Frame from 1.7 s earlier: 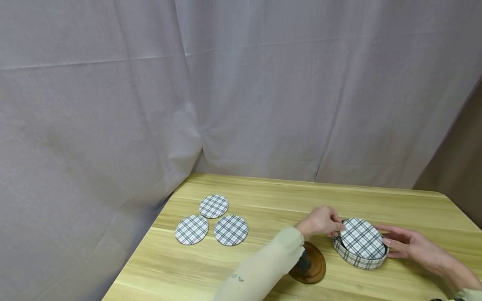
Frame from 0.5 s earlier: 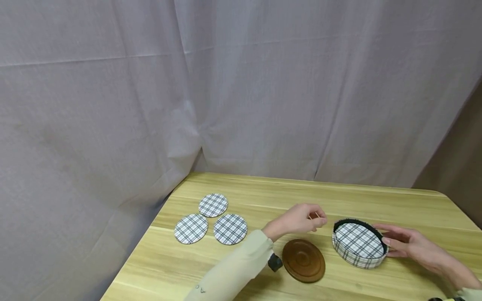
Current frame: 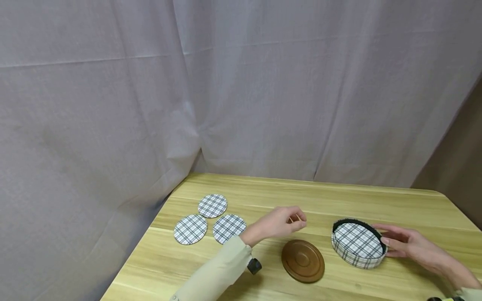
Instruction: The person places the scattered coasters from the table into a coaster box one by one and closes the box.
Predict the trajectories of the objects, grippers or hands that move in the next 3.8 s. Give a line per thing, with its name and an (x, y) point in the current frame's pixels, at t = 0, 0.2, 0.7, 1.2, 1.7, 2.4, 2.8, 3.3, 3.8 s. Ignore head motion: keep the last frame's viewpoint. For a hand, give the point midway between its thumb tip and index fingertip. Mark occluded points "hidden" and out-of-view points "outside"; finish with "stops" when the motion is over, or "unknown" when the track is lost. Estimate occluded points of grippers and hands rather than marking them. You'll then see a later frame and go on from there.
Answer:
left hand: (313, 222) (303, 222) (275, 222) (249, 217) (234, 220) (234, 223) (234, 222) (237, 214) unknown

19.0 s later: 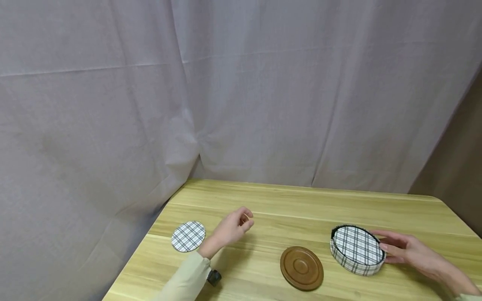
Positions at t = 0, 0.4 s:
left hand: (261, 219) (238, 216)

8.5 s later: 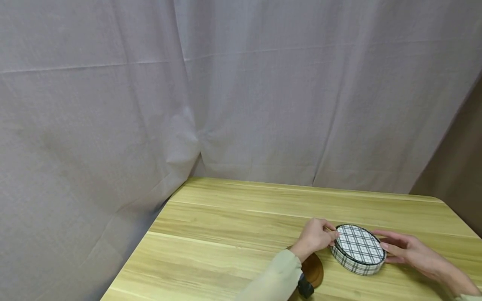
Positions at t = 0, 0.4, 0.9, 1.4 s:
left hand: (345, 233) (344, 231) (330, 231) unknown

